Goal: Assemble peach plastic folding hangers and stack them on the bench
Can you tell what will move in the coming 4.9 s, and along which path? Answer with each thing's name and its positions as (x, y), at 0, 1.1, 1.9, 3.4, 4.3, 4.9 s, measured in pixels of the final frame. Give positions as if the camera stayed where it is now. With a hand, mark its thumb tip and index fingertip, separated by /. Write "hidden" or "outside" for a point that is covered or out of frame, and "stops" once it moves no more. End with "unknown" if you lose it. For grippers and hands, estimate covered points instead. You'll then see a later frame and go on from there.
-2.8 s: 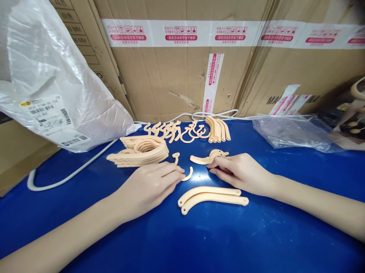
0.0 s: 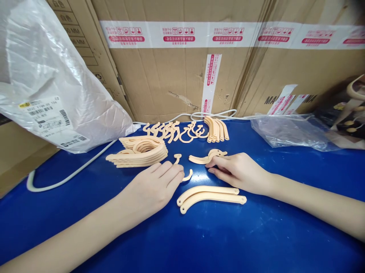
peach plastic hanger hook: (181, 172) (207, 202) (214, 155) stops
curved peach hanger arm: (211, 197) (211, 197) (216, 206) (177, 189) (178, 184) (180, 181)
left hand: (180, 178)/(183, 173) (198, 219)/(202, 211) (194, 196)/(182, 195) (185, 190)/(180, 198) (183, 185)/(187, 183) (185, 185)/(191, 180)
right hand: (212, 171)/(209, 170) (207, 182)/(196, 178) (208, 168)/(210, 172) (208, 168)/(209, 172) (208, 164)/(215, 158) (210, 163)/(212, 154)

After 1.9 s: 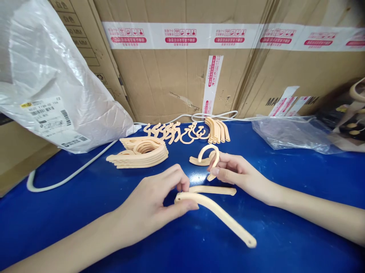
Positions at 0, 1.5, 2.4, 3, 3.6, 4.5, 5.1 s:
curved peach hanger arm: (217, 209) (178, 191) (179, 186) stops
left hand: (194, 199)/(183, 198) (186, 193)/(181, 201) (183, 188)/(187, 185) (186, 188)/(192, 182) (183, 188)/(191, 181) (183, 186)/(190, 179) (182, 189)/(193, 180)
right hand: (209, 170)/(211, 174) (209, 171)/(211, 175) (209, 166)/(217, 161) (211, 166)/(213, 157) (209, 171)/(212, 162) (212, 162)/(210, 148) (209, 170)/(206, 158)

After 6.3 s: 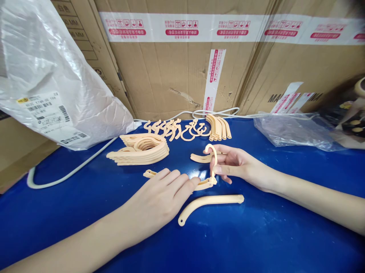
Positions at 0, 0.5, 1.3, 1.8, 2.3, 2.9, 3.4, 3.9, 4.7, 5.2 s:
peach plastic hanger hook: (216, 160) (217, 158) (215, 158) (216, 158) (216, 158) (209, 155) (195, 148) (193, 147) (198, 156) (199, 156)
curved peach hanger arm: (184, 184) (183, 185) (182, 187) (183, 187) (183, 187) (186, 187) (178, 188) (169, 194) (168, 201) (168, 201)
curved peach hanger arm: (208, 200) (208, 200) (208, 200) (208, 200) (208, 200) (208, 200) (206, 186) (218, 172) (214, 179) (216, 182)
left hand: (185, 190)/(197, 181) (186, 191)/(201, 179) (184, 189)/(197, 179) (182, 191)/(196, 179) (182, 188)/(196, 178) (201, 177)/(200, 184) (199, 166)/(199, 168) (194, 160)/(201, 166) (199, 173)/(205, 172) (199, 173)/(205, 175)
right hand: (211, 170)/(203, 154) (211, 168)/(203, 151) (210, 166)/(201, 147) (210, 166)/(201, 146) (209, 168)/(201, 148) (209, 195)/(213, 180) (211, 187)/(205, 189) (210, 177)/(208, 173) (212, 183)/(206, 173) (211, 187)/(209, 179)

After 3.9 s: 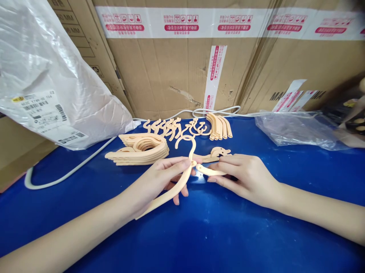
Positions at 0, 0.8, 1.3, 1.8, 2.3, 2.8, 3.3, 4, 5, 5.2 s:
peach plastic hanger hook: (193, 147) (198, 156) (199, 156) (200, 157) (202, 158) (205, 163) (205, 165) (219, 149) (217, 162) (215, 161)
curved peach hanger arm: (168, 196) (168, 203) (168, 203) (171, 203) (172, 203) (178, 204) (188, 200) (224, 165) (220, 173) (216, 175)
curved peach hanger arm: (220, 173) (216, 180) (217, 183) (219, 183) (221, 183) (218, 157) (209, 157) (220, 140) (215, 155) (214, 155)
peach hanger extension clip: (210, 159) (210, 159) (210, 159) (210, 159) (210, 159) (210, 159) (210, 159) hidden (169, 189) (176, 192)
peach hanger extension clip: (214, 153) (214, 153) (214, 153) (214, 153) (214, 153) (214, 153) (214, 153) hidden (170, 176) (176, 176)
left hand: (194, 160)/(202, 167) (200, 174)/(206, 173) (199, 174)/(206, 175) (203, 177)/(207, 182) (204, 177)/(198, 194) (202, 184)/(199, 199) (206, 188)/(206, 201) (222, 179)/(222, 159) (158, 190)/(171, 181) (179, 188)/(181, 190)
right hand: (211, 178)/(209, 174) (213, 184)/(207, 174) (212, 188)/(210, 179) (213, 189)/(215, 185) (212, 190)/(216, 185) (211, 185)/(212, 172) (213, 188)/(206, 175) (231, 152)/(231, 151) (220, 159)/(211, 154) (211, 178)/(210, 173)

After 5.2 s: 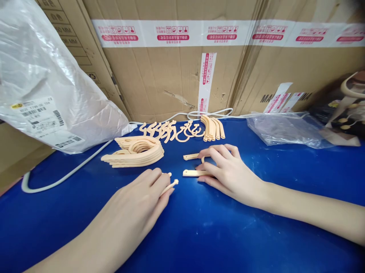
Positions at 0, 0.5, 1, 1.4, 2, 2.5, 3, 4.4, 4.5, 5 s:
curved peach hanger arm: (205, 174) (203, 185) (200, 183) (200, 186) (201, 189) (200, 190) (199, 189) (195, 193) (195, 196) (197, 196)
curved peach hanger arm: (204, 155) (202, 152) (208, 150) (213, 152) (211, 155) (209, 155) (208, 155) (205, 158) (205, 158) (202, 154)
peach hanger extension clip: (165, 190) (172, 172) (177, 182) (176, 186) (177, 192) (178, 194) (178, 195) (176, 199) (175, 202) hidden
peach hanger extension clip: (165, 175) hidden hidden hidden (151, 177) stops
left hand: (168, 186)/(171, 188) (176, 172)/(175, 175) (177, 182)/(178, 189) (175, 187)/(179, 195) (183, 195)/(175, 196) (186, 199)/(173, 201) (184, 195)/(171, 196) (185, 196)/(169, 200) (185, 199)/(168, 203) (182, 205)/(178, 204)
right hand: (200, 177)/(200, 172) (204, 189)/(200, 187) (202, 187)/(200, 182) (202, 191)/(204, 187) (203, 195)/(204, 189) (201, 197)/(195, 185) (202, 196)/(195, 185) (199, 199)/(191, 188) (199, 202)/(191, 190) (202, 199)/(197, 189)

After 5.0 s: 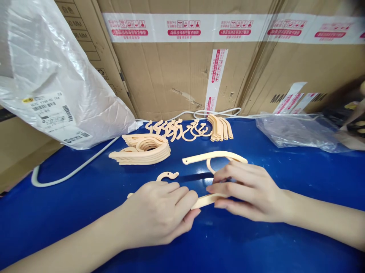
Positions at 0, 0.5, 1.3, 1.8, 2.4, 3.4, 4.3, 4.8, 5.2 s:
peach plastic hanger hook: (211, 165) (208, 171) (206, 154) (206, 154) (201, 168) (216, 188) (230, 224) (192, 185) (191, 177)
curved peach hanger arm: (211, 199) (221, 211) (204, 219) (203, 215) (203, 208) (212, 217) (203, 245) (188, 164) (189, 158)
curved peach hanger arm: (216, 155) (209, 159) (214, 149) (215, 148) (208, 161) (228, 183) (240, 229) (196, 203) (194, 197)
peach hanger extension clip: hidden hidden (198, 211) (204, 204) hidden (188, 184) (197, 191) hidden hidden
peach hanger extension clip: (160, 178) (160, 178) (160, 178) (160, 178) (160, 178) (160, 178) (196, 161) (262, 159) (248, 161)
left hand: (195, 207)/(189, 206) (198, 224)/(187, 220) (197, 203)/(202, 190) (195, 202)/(197, 203) (195, 211)/(198, 204) (199, 208)/(208, 206) (205, 226)/(204, 224) (184, 167)/(192, 168) (185, 160)/(192, 158)
right hand: (218, 202)/(211, 191) (222, 167)/(214, 170) (218, 164)/(210, 162) (217, 164)/(211, 162) (216, 179)/(207, 175) (217, 170)/(216, 173) (209, 154)/(210, 154) (252, 135)/(249, 142) (239, 162)/(222, 161)

